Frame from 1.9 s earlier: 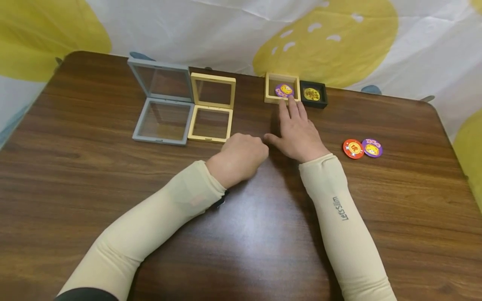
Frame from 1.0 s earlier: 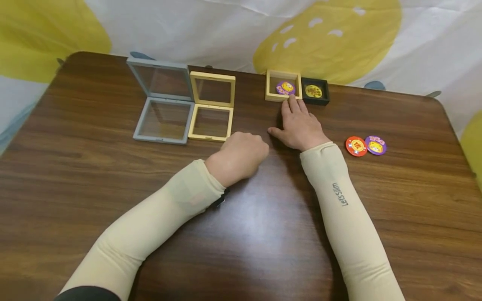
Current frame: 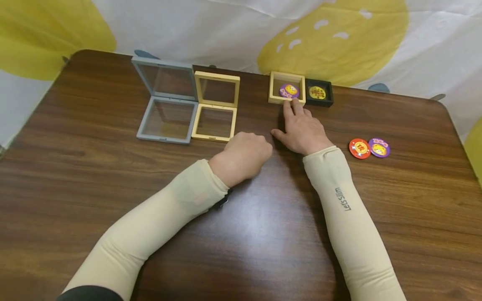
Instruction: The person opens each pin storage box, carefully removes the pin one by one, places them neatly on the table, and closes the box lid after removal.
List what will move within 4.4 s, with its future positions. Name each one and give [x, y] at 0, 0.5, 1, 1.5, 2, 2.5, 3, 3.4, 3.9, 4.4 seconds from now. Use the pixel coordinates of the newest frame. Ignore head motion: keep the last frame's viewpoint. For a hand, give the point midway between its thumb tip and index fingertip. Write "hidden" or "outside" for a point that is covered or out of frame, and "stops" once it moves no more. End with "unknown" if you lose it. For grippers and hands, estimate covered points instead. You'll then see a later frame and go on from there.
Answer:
yellow square pin box with clear windows: [287, 88] [286, 88] [287, 91] [288, 98] [288, 105] [288, 112] [287, 125] [287, 135] stops
round purple pin with yellow cartoon face: [289, 92] [289, 92] [289, 96] [290, 101] [290, 109] [289, 117] [289, 128] [287, 137] stops

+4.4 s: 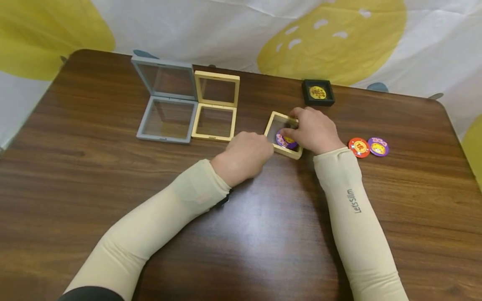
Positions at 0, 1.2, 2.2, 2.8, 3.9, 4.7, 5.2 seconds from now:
round purple pin with yellow cartoon face: [287, 139] [277, 148] [278, 147] [277, 146] [277, 146] [278, 140] [279, 138]
left hand: [254, 157] [254, 158] [264, 154] [262, 158] [262, 156] [269, 143] [272, 134]
right hand: [279, 127] [285, 147] [284, 147] [286, 136] [292, 140] [292, 133] [286, 126]

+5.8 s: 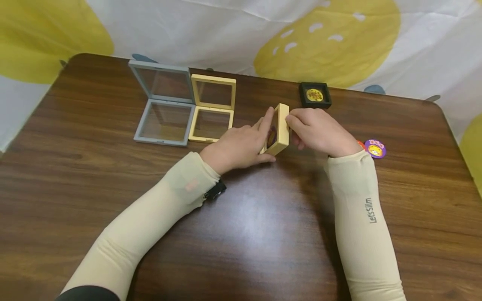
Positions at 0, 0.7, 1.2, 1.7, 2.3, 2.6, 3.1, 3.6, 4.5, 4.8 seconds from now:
right hand: [281, 127] [277, 130] [271, 134] [270, 132] [266, 130] [267, 131] [268, 133] [264, 132] [268, 128] [268, 128]

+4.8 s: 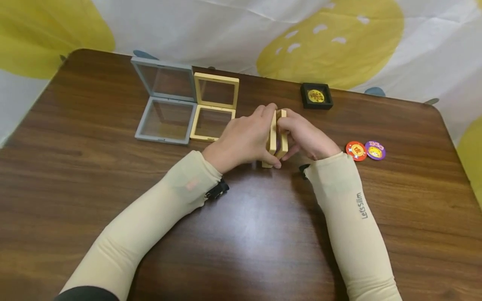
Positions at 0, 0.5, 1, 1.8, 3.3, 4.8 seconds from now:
yellow square pin box with clear windows: [276, 138] [277, 139] [281, 142] [284, 144] [282, 148] [282, 148]
right hand: [269, 128] [273, 121] [287, 130] [294, 127] [272, 138] [275, 145]

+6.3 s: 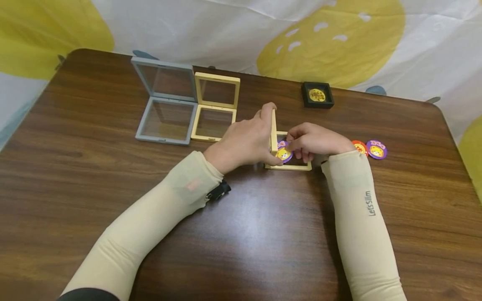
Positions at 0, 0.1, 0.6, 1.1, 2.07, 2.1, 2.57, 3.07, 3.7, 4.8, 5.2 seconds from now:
yellow square pin box with clear windows: [283, 147] [283, 147] [284, 147] [283, 147] [283, 147] [283, 147] [283, 147] [283, 146] [281, 146] [280, 138] [280, 134]
round purple pin with yellow cartoon face: [283, 151] [283, 151] [318, 141] [344, 137] [389, 159] [389, 160] [384, 166] [381, 170] stops
left hand: [272, 137] [272, 137] [273, 137] [274, 137] [273, 137] [272, 137] [272, 137] [272, 136] [272, 136] [264, 140] [267, 167]
right hand: [283, 149] [285, 148] [317, 143] [343, 139] [381, 160] [381, 161] [376, 166] [374, 170] [284, 144] [279, 156] [279, 149]

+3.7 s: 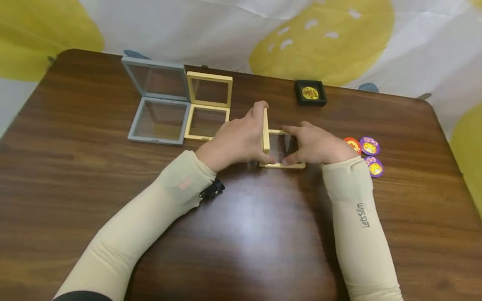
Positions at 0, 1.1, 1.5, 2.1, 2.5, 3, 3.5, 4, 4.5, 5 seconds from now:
yellow square pin box with clear windows: [276, 145] [274, 136] [274, 132] [253, 124] [254, 117] [251, 114] stops
left hand: [266, 135] [258, 139] [261, 165] [254, 153] [248, 147] [246, 143] [246, 143] [268, 187] stops
right hand: [278, 142] [273, 155] [273, 147] [269, 123] [262, 111] [268, 120] [280, 130] [279, 130] [283, 118] [285, 115]

